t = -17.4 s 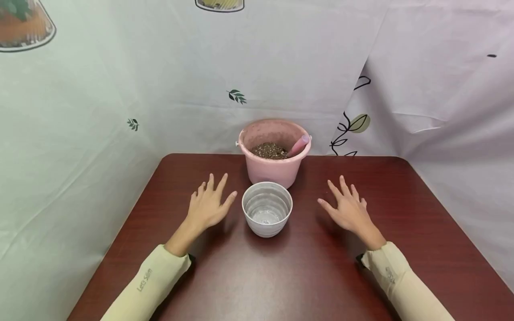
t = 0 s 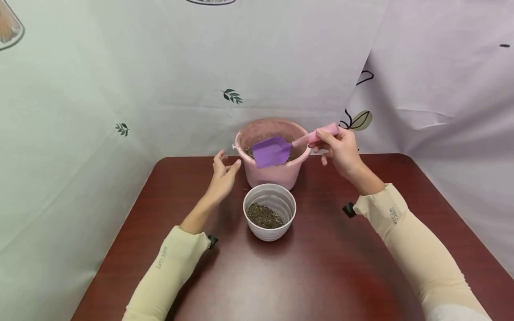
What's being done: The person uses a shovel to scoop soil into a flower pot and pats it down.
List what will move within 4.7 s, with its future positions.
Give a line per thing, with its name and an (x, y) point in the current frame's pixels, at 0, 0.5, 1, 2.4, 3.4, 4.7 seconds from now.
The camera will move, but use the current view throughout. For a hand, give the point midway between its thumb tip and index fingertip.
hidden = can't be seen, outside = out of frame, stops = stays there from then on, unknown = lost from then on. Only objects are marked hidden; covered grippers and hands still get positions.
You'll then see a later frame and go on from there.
small shovel with purple blade and pink handle: (295, 144) (295, 139) (283, 134) (282, 146) (282, 149) (297, 143)
right hand: (313, 132) (306, 130) (284, 128) (285, 136) (289, 136) (309, 131)

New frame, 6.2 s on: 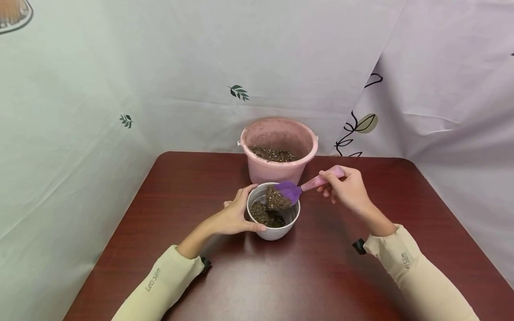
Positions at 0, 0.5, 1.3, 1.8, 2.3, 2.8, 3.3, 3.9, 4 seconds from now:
small shovel with purple blade and pink handle: (304, 187) (303, 186) (311, 155) (301, 129) (280, 130) (279, 133) (280, 135) (285, 142) (287, 142)
left hand: (257, 207) (258, 207) (255, 206) (240, 154) (239, 149) (241, 150) stops
right hand: (318, 176) (314, 179) (332, 144) (312, 122) (283, 121) (280, 125) (280, 130) (288, 134) (293, 133)

